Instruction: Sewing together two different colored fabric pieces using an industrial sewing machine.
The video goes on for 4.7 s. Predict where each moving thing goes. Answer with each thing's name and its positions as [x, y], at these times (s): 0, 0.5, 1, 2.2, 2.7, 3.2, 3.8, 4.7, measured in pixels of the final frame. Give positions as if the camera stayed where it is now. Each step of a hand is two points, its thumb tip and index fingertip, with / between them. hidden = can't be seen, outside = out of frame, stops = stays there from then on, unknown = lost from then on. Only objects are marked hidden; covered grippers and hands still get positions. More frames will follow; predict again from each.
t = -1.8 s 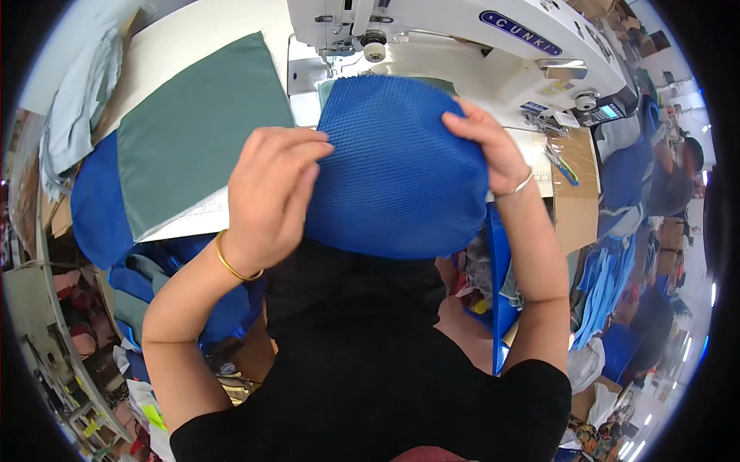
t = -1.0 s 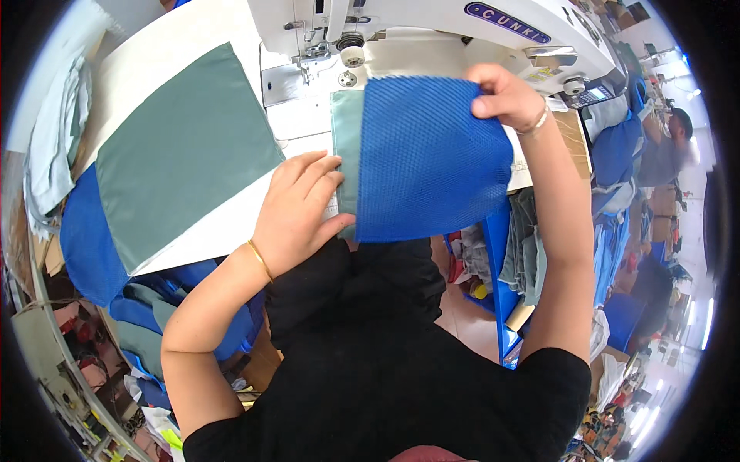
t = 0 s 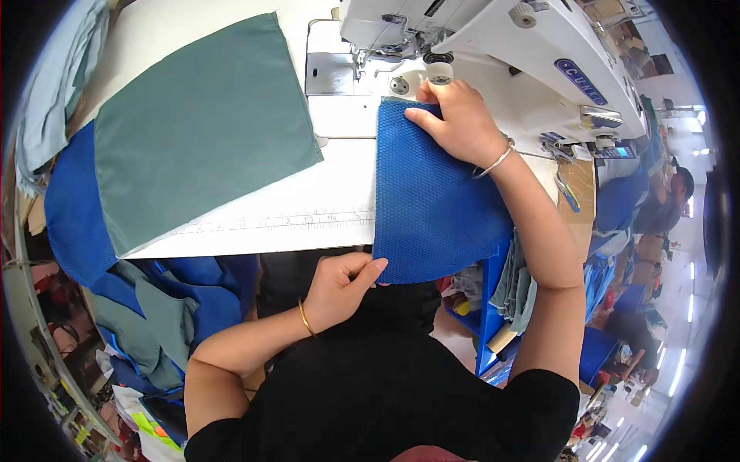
blue mesh fabric piece with green backing: [439, 194] [438, 194] [436, 193] [419, 177] [424, 174] [445, 176] stops
green fabric panel with blue rounded end: [185, 139] [185, 139] [185, 139] [185, 139] [185, 139] [186, 129] [175, 149] [159, 150]
left hand: [383, 262]/[383, 274] [386, 265]/[387, 280] [383, 281]/[383, 289] [364, 276]/[368, 284] [363, 276]/[354, 282] [259, 19]/[247, 22] outside outside
right hand: [414, 111]/[427, 102] [416, 110]/[428, 106] [414, 106]/[427, 103] [368, 88]/[402, 87] [380, 91]/[408, 77] [329, 189]/[337, 134] [222, 4]/outside [221, 13]/[240, 2]

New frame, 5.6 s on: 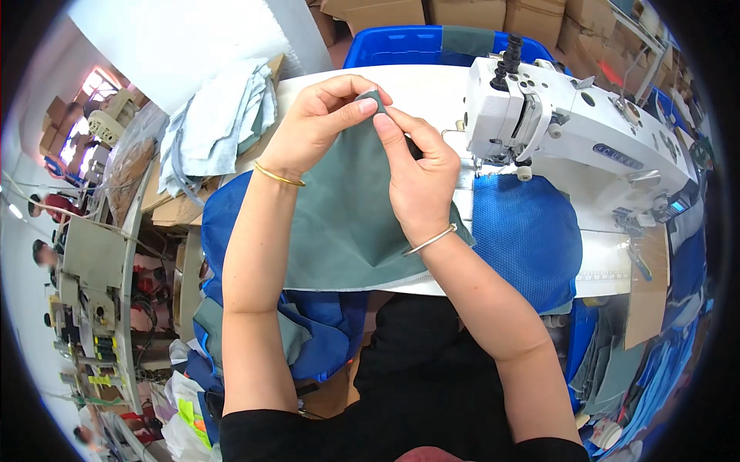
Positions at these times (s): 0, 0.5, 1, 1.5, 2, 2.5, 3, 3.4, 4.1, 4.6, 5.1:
green fabric panel with blue rounded end: [341, 210] [322, 226] [320, 229] [326, 222] [330, 220] [330, 223] [329, 226] [329, 225] [327, 227] [326, 226] [345, 216]
left hand: [373, 105]/[384, 100] [397, 98]/[406, 95] [410, 94]/[409, 96] [389, 64]/[388, 67] [387, 56]/[386, 57] [386, 56]/[385, 57] [387, 54]/[385, 54] [389, 53]/[387, 53] [392, 55]/[389, 55] [372, 52]/[370, 52] [303, 60]/[313, 53]
right hand: [375, 124]/[380, 112] [408, 111]/[401, 102] [420, 105]/[409, 100] [444, 150]/[441, 158] [483, 201]/[482, 186] [489, 219]/[498, 190] [489, 222]/[490, 198] [490, 225]/[490, 201] [487, 230]/[490, 202] [479, 234]/[497, 199] [443, 250]/[463, 216]

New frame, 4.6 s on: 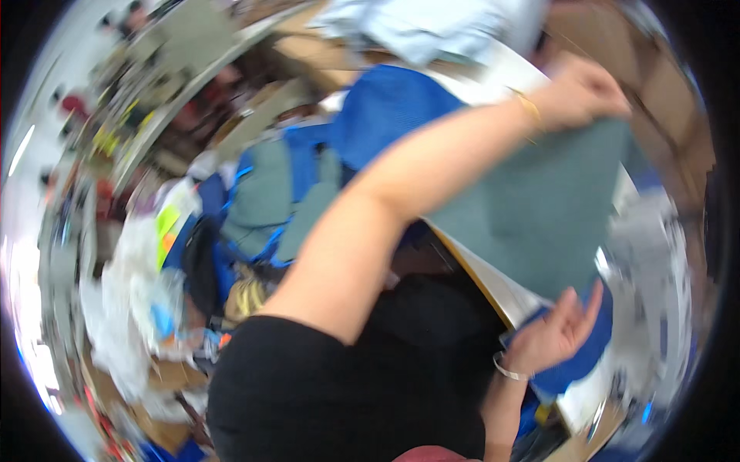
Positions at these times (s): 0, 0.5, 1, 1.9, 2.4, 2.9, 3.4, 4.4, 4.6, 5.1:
blue mesh fabric piece with green backing: [569, 352] [569, 352] [569, 352] [569, 352] [569, 352] [563, 331] [561, 339] [574, 343] [565, 346] [559, 333]
green fabric panel with blue rounded end: [503, 185] [522, 195] [534, 203] [502, 243] [511, 248] [499, 236] [453, 213] [465, 210] [465, 218] [506, 233]
left hand: [619, 113]/[614, 110] [574, 62]/[581, 65] [591, 80]/[598, 80] [570, 243]/[572, 240] [568, 255]/[574, 252] [555, 271]/[574, 257] [558, 288]/[562, 269] [567, 289]/[568, 270] [563, 293]/[561, 277] [555, 274]/[575, 259]
right hand: [568, 293]/[595, 283] [549, 282]/[576, 272] [552, 282]/[567, 275] [496, 334]/[485, 333] [494, 334]/[485, 334] [589, 292]/[605, 285] [591, 279]/[597, 274] [600, 281]/[607, 282] [594, 292]/[601, 286] [581, 280]/[580, 278]

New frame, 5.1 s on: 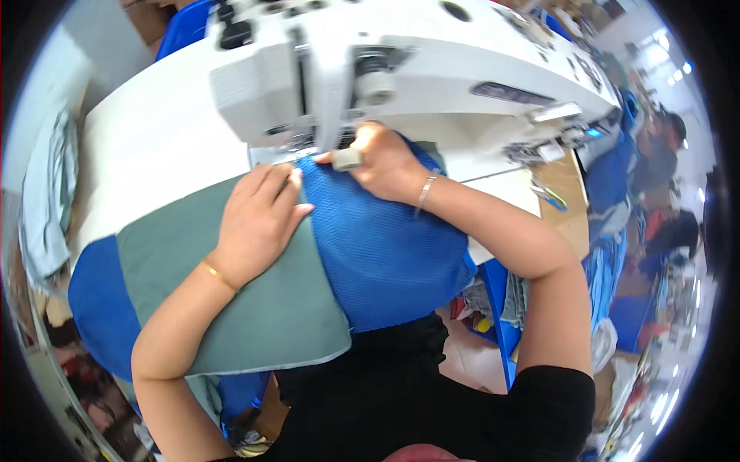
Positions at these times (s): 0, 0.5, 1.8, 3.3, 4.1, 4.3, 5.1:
blue mesh fabric piece with green backing: [387, 237] [391, 247] [395, 251] [392, 238] [393, 236] [390, 234] [393, 228]
green fabric panel with blue rounded end: [214, 283] [214, 291] [215, 280] [210, 275] [214, 275] [216, 275] [223, 298]
left hand: [306, 210]/[300, 175] [315, 230]/[304, 199] [325, 239]/[313, 204] [319, 226]/[306, 186] [314, 220]/[307, 184] [310, 215]/[302, 183] [318, 329]/[325, 307]
right hand: [343, 163]/[339, 165] [347, 179]/[324, 177] [352, 185]/[339, 184] [350, 169]/[347, 169] [344, 164]/[331, 161] [346, 163]/[330, 162] [372, 307]/[370, 282]

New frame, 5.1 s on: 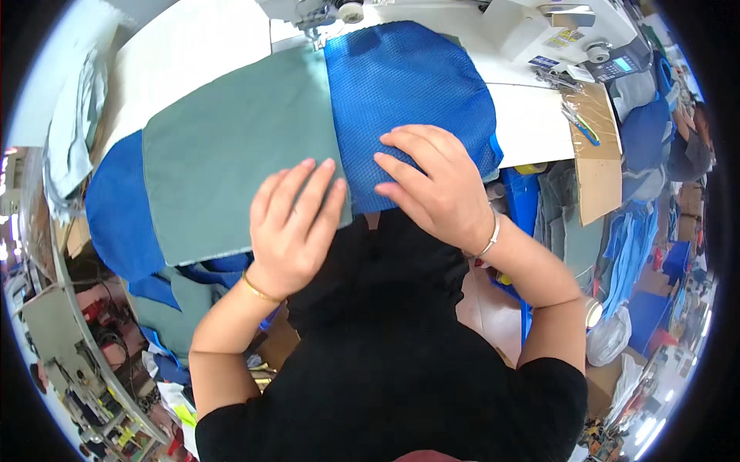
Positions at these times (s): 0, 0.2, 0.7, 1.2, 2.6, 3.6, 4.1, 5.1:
green fabric panel with blue rounded end: [229, 162] [209, 163] [199, 174] [213, 161] [212, 122] [228, 118] [221, 168] [224, 170]
left hand: [323, 206]/[333, 179] [271, 180]/[283, 143] [256, 164]/[269, 129] [287, 187]/[296, 158] [270, 173]/[274, 159] [271, 158]/[277, 147] [305, 183]/[307, 168] [332, 220]/[335, 207]
right hand: [384, 191]/[383, 159] [370, 223]/[371, 191] [377, 211]/[366, 201] [373, 215]/[370, 201] [307, 139]/[289, 112] [321, 100]/[305, 93] [383, 212]/[370, 210] [376, 208]/[371, 199]

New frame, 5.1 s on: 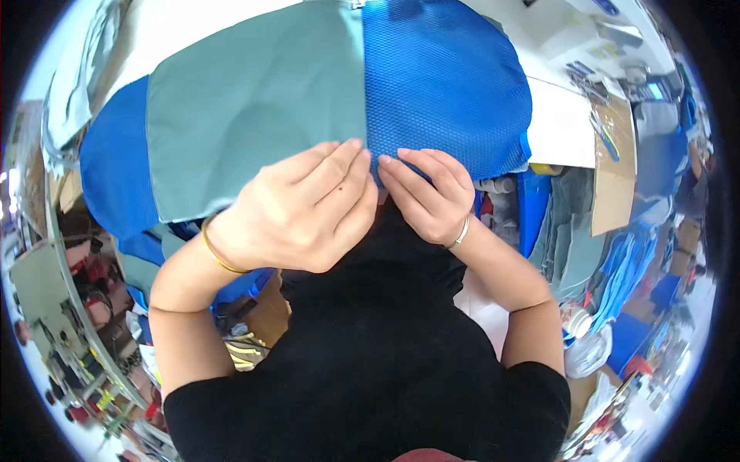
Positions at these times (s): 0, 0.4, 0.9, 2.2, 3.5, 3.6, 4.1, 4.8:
blue mesh fabric piece with green backing: [445, 90] [444, 95] [445, 93] [447, 85] [441, 51] [439, 46] [438, 38] [438, 35]
green fabric panel with blue rounded end: [237, 118] [251, 107] [249, 106] [236, 110] [237, 63] [237, 59] [241, 45] [243, 45]
left hand: [352, 187]/[358, 173] [358, 186]/[364, 179] [361, 189]/[368, 182] [358, 146]/[366, 97] [349, 70]/[362, 35] [348, 64]/[362, 31] [349, 97]/[368, 66] [346, 94]/[361, 76]
right hand: [396, 182]/[392, 172] [390, 187]/[385, 174] [389, 195]/[384, 177] [389, 196]/[382, 189] [391, 123]/[378, 110] [391, 115]/[378, 104] [385, 96]/[374, 83] [397, 105]/[383, 84]

